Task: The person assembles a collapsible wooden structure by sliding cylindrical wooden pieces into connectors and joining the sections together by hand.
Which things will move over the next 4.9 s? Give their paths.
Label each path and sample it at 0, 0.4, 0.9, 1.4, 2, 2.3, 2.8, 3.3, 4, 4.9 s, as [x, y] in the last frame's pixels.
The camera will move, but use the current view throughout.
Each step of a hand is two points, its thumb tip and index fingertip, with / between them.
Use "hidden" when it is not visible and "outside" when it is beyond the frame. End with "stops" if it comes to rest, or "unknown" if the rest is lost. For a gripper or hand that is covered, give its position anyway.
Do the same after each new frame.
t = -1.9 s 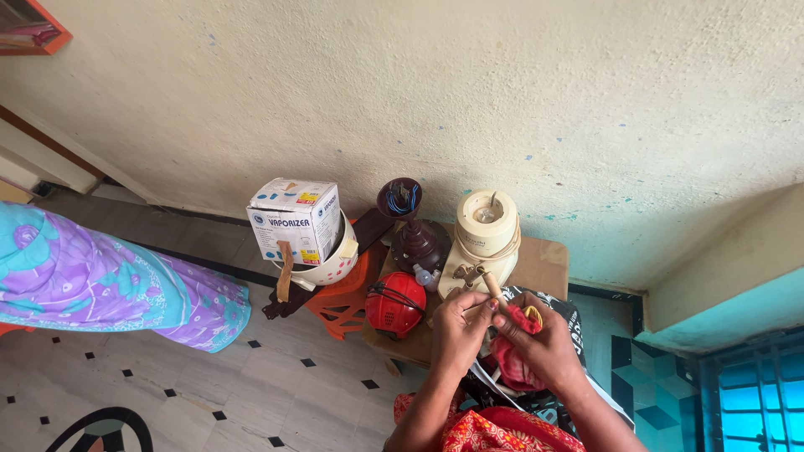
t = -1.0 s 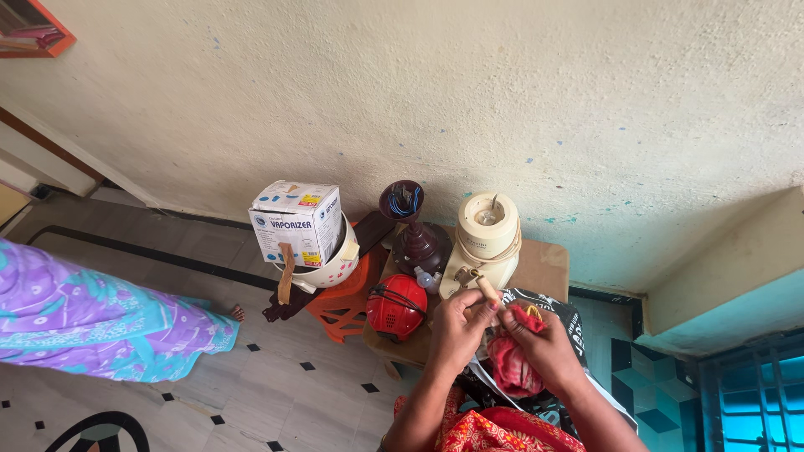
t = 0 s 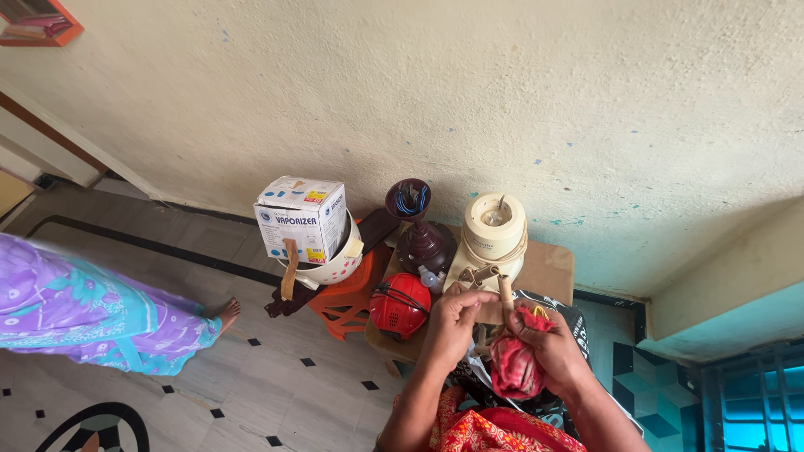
string of wooden tubes: [506, 295] [496, 296] [510, 299] [513, 297] [519, 294] [524, 288] [482, 283] [479, 299] [474, 273] [470, 273]
red and yellow cloth: [516, 357] [514, 360] [517, 361] [524, 362] [513, 361] [524, 360] [514, 344] [529, 336] [529, 329] [527, 338]
left hand: [482, 302]/[495, 298] [515, 314]/[510, 301] [507, 316]/[507, 304] [507, 305]/[503, 310] [522, 332]/[511, 333] [458, 315]/[450, 312] [470, 265]/[488, 274] [414, 248]/[435, 256] [504, 294]/[500, 281] [502, 294]/[501, 279]
right hand: [513, 315]/[504, 309] [508, 323]/[498, 313] [512, 324]/[501, 316] [519, 320]/[514, 315] [523, 324]/[517, 314] [529, 313]/[519, 312] [489, 329]/[487, 307] [543, 290]/[537, 283] [511, 311]/[518, 309] [512, 317]/[507, 298]

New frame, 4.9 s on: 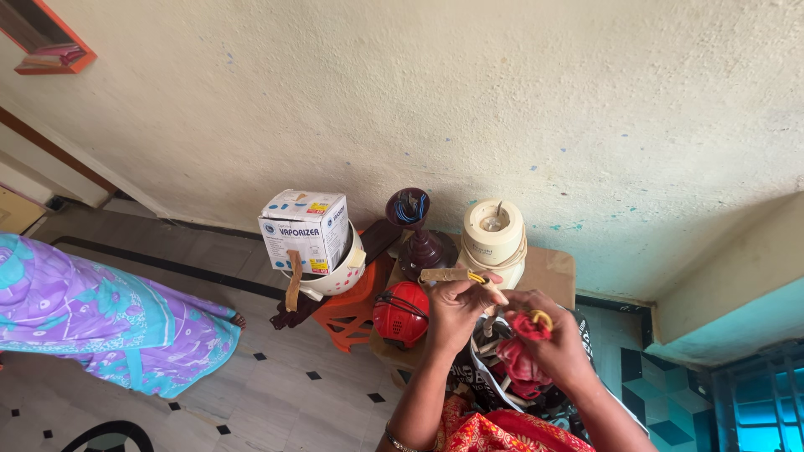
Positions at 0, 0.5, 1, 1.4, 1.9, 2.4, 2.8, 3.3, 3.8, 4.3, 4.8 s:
string of wooden tubes: [467, 276] [484, 309] [483, 310] [492, 311] [498, 302] [502, 300] [505, 317] [510, 310] [487, 297] [434, 287] [417, 293]
red and yellow cloth: [525, 339] [519, 340] [515, 336] [512, 338] [514, 338] [523, 338] [524, 346] [545, 335] [506, 319] [535, 295] [446, 330]
left hand: [498, 296]/[498, 281] [487, 294]/[488, 298] [431, 267]/[439, 284] [486, 324]/[496, 302] [490, 300]/[489, 300] [501, 301]/[503, 307] [504, 306]/[507, 308] [410, 291]/[412, 298] [474, 295]/[481, 284] [359, 263]/[375, 255] [333, 264]/[355, 257]
right hand: [510, 319]/[504, 300] [501, 337]/[511, 307] [505, 341]/[500, 305] [497, 340]/[506, 307] [503, 337]/[507, 312] [513, 335]/[514, 308] [516, 337]/[507, 313] [525, 323]/[533, 304] [497, 315]/[500, 294] [525, 282]/[530, 246] [438, 326]/[423, 285]

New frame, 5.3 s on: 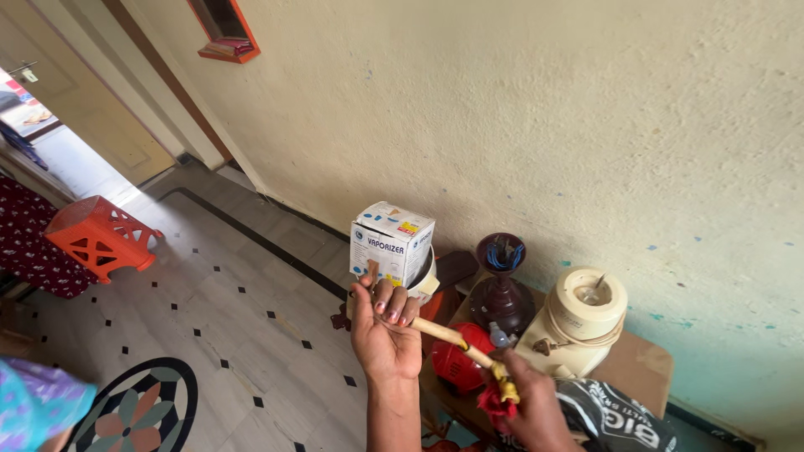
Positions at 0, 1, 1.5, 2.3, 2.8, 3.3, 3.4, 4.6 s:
string of wooden tubes: [435, 330] [405, 332] [383, 332] [447, 331] [447, 327] [433, 325] [430, 323] [439, 335]
red and yellow cloth: [499, 395] [455, 375] [407, 372] [475, 375] [466, 369] [456, 366] [455, 374] [452, 382]
left hand: [351, 285]/[364, 282] [335, 288]/[349, 287] [327, 285]/[336, 286] [398, 280]/[409, 275] [390, 275]/[401, 272] [379, 275]/[385, 279] [363, 272]/[370, 279] [393, 282]/[401, 283]
right hand: [497, 392]/[489, 349] [451, 369]/[468, 345] [408, 379]/[416, 328] [474, 371]/[484, 332] [467, 375]/[478, 331] [459, 365]/[462, 324] [458, 378]/[464, 345] [449, 378]/[461, 346]

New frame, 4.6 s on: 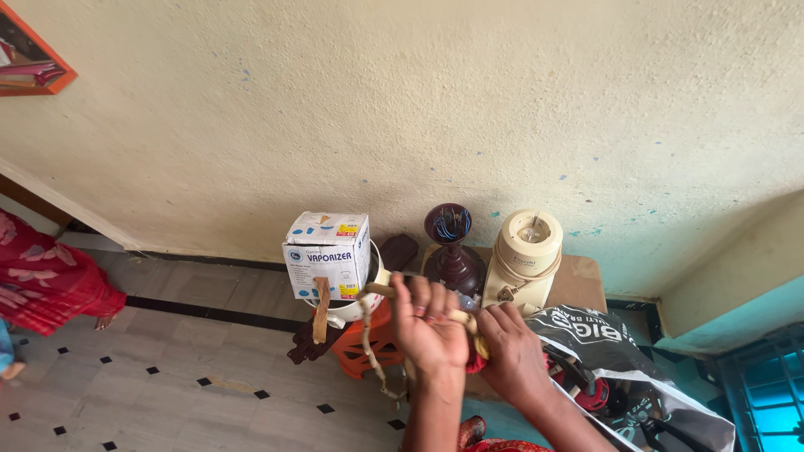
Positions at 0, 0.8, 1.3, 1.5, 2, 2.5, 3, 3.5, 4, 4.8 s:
string of wooden tubes: [455, 315] [448, 309] [464, 323] [458, 319] [446, 296] [455, 316] [443, 315] [446, 306] [461, 285] [496, 294]
red and yellow cloth: [479, 353] [496, 341] [484, 343] [484, 344] [494, 341] [496, 348] [493, 353] [500, 344] [527, 350] [524, 349]
left hand: [392, 282]/[402, 280] [427, 287]/[433, 279] [394, 293]/[404, 290] [377, 295]/[390, 290] [419, 287]/[430, 284] [387, 286]/[398, 287] [353, 290]/[367, 293] [399, 287]/[401, 284] [495, 294]/[480, 276] [498, 301]/[497, 305]
right hand: [472, 351]/[476, 317] [495, 337]/[495, 312] [487, 343]/[488, 309] [486, 341]/[487, 316] [490, 336]/[495, 310] [489, 342]/[495, 310] [486, 348]/[491, 327] [493, 333]/[492, 303] [512, 332]/[513, 306] [510, 325]/[518, 315]

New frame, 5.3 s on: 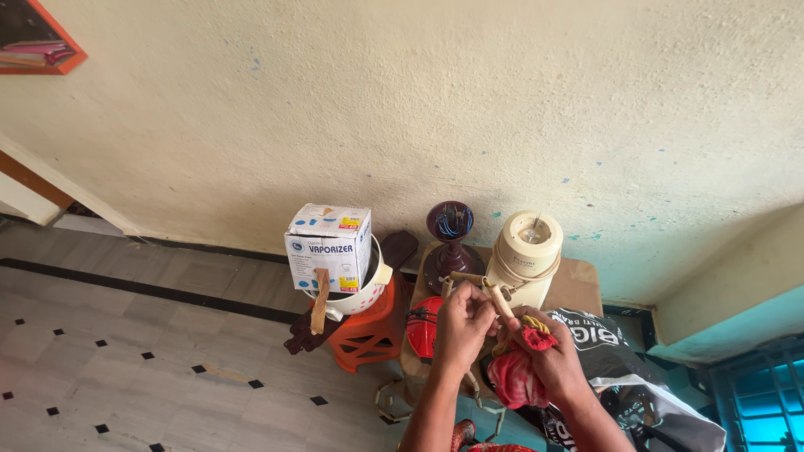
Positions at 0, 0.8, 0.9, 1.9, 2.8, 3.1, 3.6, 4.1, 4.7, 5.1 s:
string of wooden tubes: [496, 296] [499, 300] [497, 300] [511, 293] [495, 259] [506, 264] [508, 304] [494, 305] [478, 300] [460, 294]
red and yellow cloth: [523, 364] [516, 364] [511, 364] [515, 344] [516, 303] [528, 311] [533, 351] [520, 349] [539, 346] [497, 350]
left hand: [494, 301]/[491, 304] [502, 315]/[497, 312] [502, 320]/[496, 312] [502, 303]/[504, 304] [493, 265]/[491, 266] [488, 289]/[488, 283] [507, 302]/[514, 295] [498, 303]/[501, 298] [480, 303]/[476, 279] [465, 295]/[455, 277]
right hand: [512, 317]/[500, 323] [500, 346]/[500, 326] [498, 351]/[499, 324] [509, 336]/[521, 312] [513, 288]/[506, 266] [517, 296]/[516, 266] [527, 312]/[516, 311] [512, 344]/[516, 322] [530, 341]/[541, 313] [491, 357]/[493, 291]

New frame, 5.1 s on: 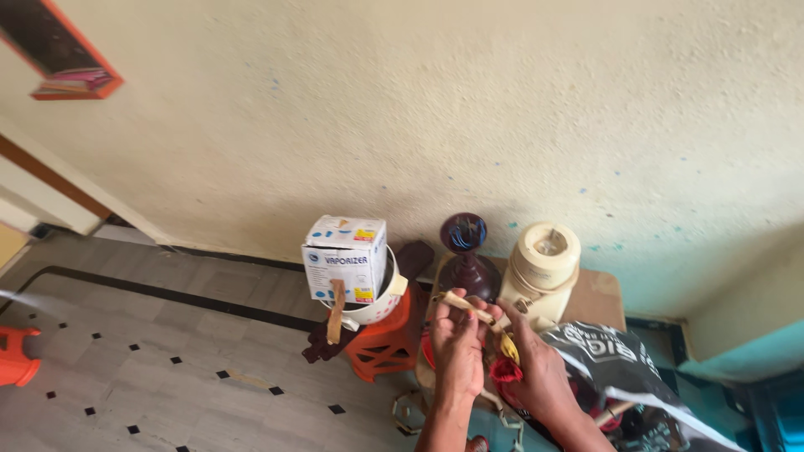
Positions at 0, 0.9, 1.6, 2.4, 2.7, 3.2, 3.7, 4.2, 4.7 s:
string of wooden tubes: [469, 308] [445, 323] [456, 332] [479, 334] [460, 310] [474, 330] [458, 317] [463, 310] [474, 325]
red and yellow cloth: [506, 365] [474, 347] [486, 354] [504, 351] [524, 348] [517, 350] [527, 351] [529, 351] [516, 345]
left hand: [473, 310]/[463, 291] [391, 306]/[393, 282] [384, 302]/[392, 286] [399, 301]/[413, 293] [380, 293]/[396, 282] [432, 301]/[454, 299] [375, 293]/[393, 291] [390, 296]/[415, 288] [455, 293]/[478, 299]
right hand: [500, 373]/[502, 306] [467, 377]/[474, 323] [494, 370]/[488, 333] [518, 363]/[516, 327] [534, 360]/[533, 327] [514, 367]/[522, 326] [532, 369]/[539, 331] [534, 364]/[539, 335] [526, 354]/[525, 324]

